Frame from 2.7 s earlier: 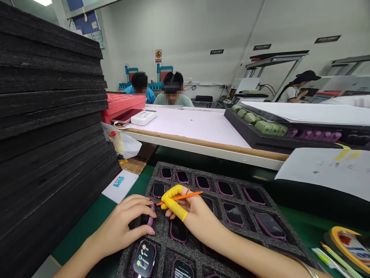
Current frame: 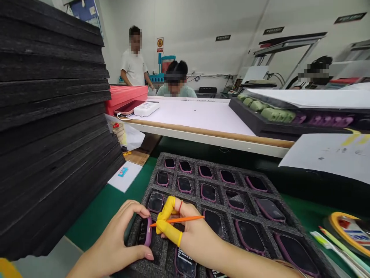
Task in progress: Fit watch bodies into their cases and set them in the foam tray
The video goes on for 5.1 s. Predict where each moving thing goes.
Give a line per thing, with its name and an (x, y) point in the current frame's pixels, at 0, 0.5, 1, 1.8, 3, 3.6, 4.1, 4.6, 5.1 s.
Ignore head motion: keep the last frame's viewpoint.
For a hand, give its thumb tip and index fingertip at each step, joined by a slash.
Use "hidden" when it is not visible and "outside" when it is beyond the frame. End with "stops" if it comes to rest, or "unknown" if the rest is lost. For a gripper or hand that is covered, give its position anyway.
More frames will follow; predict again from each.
orange pry stick: (178, 220) (186, 208) (240, 235) (228, 251) (287, 269) (287, 277) outside outside outside
purple smartwatch: (146, 232) (146, 235) hidden hidden (170, 235) stops
purple smartwatch: (186, 263) (186, 263) (182, 245) (179, 248) hidden hidden (197, 244) stops
purple smartwatch: (219, 273) (219, 273) (219, 273) (219, 273) (223, 274) outside hidden hidden hidden
left hand: (146, 246)/(148, 219) (148, 250)/(153, 225) outside/(192, 264) (176, 267)/(181, 237) outside outside/(227, 264) outside outside outside
right hand: (150, 228)/(163, 224) (162, 217)/(173, 211) (206, 226)/(207, 228) (201, 247)/(201, 251) (258, 262)/(259, 274) (261, 276)/outside (347, 257)/(326, 253) outside outside

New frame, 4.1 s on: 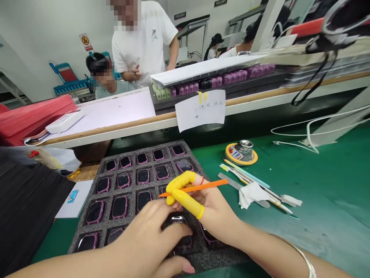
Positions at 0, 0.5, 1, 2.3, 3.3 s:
orange pry stick: (194, 188) (207, 206) (202, 213) (213, 213) (242, 205)
purple smartwatch: (179, 232) (171, 233) (172, 237) (174, 234) hidden
left hand: (189, 263)/(186, 232) (176, 250)/(176, 234) (177, 249)/(174, 220) (179, 251)/(174, 223) (215, 251)/(208, 221)
right hand: (173, 192)/(174, 194) (189, 204)/(187, 216) (183, 214)/(188, 224) (193, 209)/(202, 222) (226, 206)/(220, 223)

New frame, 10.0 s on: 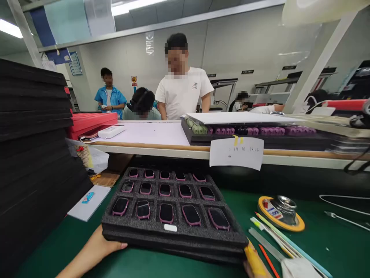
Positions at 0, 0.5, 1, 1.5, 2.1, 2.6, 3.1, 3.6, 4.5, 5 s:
purple smartwatch: (143, 209) (142, 210) (157, 205) (167, 212) (164, 202) (169, 210) (172, 211) (171, 212) (172, 229) (173, 215)
purple smartwatch: (166, 212) (166, 212) (166, 212) (175, 219) (170, 202) (176, 209) (179, 209) (178, 211) (180, 224) (182, 214)
purple smartwatch: (191, 215) (191, 215) (191, 215) (189, 218) (190, 210) (183, 213) (186, 213) (186, 216) (190, 227) (191, 218)
purple smartwatch: (219, 219) (220, 220) (203, 212) (185, 197) (198, 210) (189, 211) (191, 209) (190, 211) (193, 219) (197, 213)
left hand: (127, 240)/(124, 226) (137, 212)/(137, 204) (165, 206)/(160, 203) (182, 228)/(173, 218) (173, 185)/(177, 194) (171, 185)/(186, 199) (174, 188)/(185, 195) (193, 230)/(194, 204) (192, 239)/(198, 206) (196, 234)/(192, 203)

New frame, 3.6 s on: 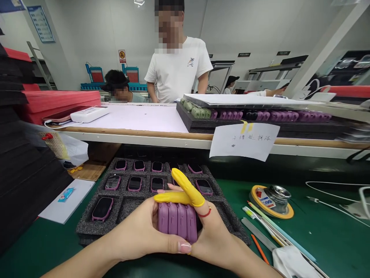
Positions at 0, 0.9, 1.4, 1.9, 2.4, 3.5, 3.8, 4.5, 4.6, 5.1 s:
purple smartwatch: (164, 219) (166, 245) (168, 224) (168, 221) (160, 213) (160, 222) (164, 218) (151, 204) (149, 204) (142, 207)
purple smartwatch: (173, 219) (177, 242) (179, 224) (179, 222) (169, 213) (169, 221) (173, 216) (158, 204) (156, 204) (148, 208)
purple smartwatch: (182, 221) (189, 240) (190, 226) (189, 223) (178, 214) (178, 219) (182, 214) (165, 204) (162, 204) (155, 210)
purple smartwatch: (191, 223) (199, 242) (202, 229) (202, 226) (187, 218) (187, 221) (191, 215) (176, 204) (174, 205) (166, 213)
left hand: (195, 251)/(194, 209) (193, 260)/(204, 220) (202, 261)/(191, 207) (179, 225)/(187, 202) (183, 219)/(179, 201) (187, 232)/(186, 208) (182, 231)/(184, 189) (170, 196)/(179, 197) (167, 195)/(178, 195) (155, 203)/(174, 199)
right hand: (163, 241)/(162, 196) outside/(168, 174) (166, 257)/(171, 185) (165, 249)/(170, 171) (161, 228)/(160, 189) (181, 213)/(162, 173) (157, 246)/(171, 164) (175, 219)/(171, 190) (177, 215)/(173, 192) (170, 233)/(177, 183)

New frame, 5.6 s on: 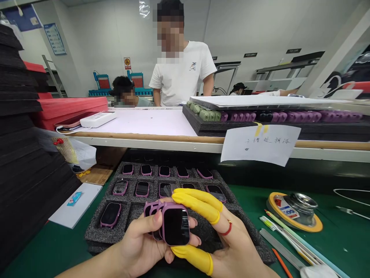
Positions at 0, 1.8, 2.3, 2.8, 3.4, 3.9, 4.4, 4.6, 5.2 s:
purple smartwatch: (150, 216) (145, 212) (144, 218) (149, 209) (154, 211) (158, 215) (158, 220) stops
purple smartwatch: (156, 218) (151, 213) (150, 218) (154, 210) (161, 213) (166, 217) (167, 224) (167, 226) (166, 227)
purple smartwatch: (162, 220) (156, 214) (157, 219) (160, 211) (168, 213) (173, 219) (176, 228) (177, 230) (174, 230)
purple smartwatch: (176, 225) (167, 214) (170, 219) (171, 212) (178, 216) (184, 222) (188, 233) (189, 236) (185, 238)
white wiping cloth: (321, 273) (321, 273) (321, 273) (321, 273) (333, 210) (314, 215) (273, 226) (237, 236) (201, 265)
left hand: (165, 212)/(190, 221) (164, 204)/(171, 205) (162, 210)/(178, 211) (174, 211)/(170, 194) (186, 221)/(174, 194) (191, 234)/(177, 200) (193, 257)/(183, 211) (195, 263)/(185, 215) (200, 256)/(187, 221)

